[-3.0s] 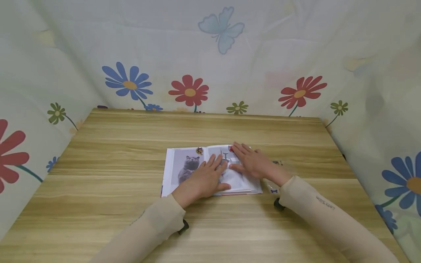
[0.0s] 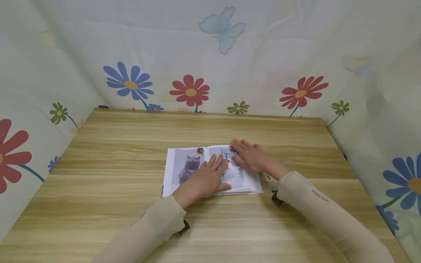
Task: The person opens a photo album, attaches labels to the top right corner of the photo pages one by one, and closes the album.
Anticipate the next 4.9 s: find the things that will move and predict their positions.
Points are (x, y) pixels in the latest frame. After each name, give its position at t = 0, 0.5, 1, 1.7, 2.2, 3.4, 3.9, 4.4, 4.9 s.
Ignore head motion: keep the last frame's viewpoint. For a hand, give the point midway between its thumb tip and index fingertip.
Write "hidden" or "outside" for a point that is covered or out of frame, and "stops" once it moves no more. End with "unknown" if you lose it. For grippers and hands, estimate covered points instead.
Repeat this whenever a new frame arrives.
right hand: (227, 149) (230, 153) (228, 159) (227, 150) (228, 149) (234, 144) (233, 148) stops

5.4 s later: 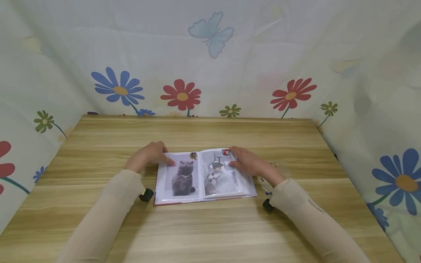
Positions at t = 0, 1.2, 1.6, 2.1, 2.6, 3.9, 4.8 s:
photo album: (204, 176) (216, 172) (226, 173) stops
left hand: (167, 157) (187, 134) (206, 137) (210, 149) (206, 167) (213, 176) (195, 162)

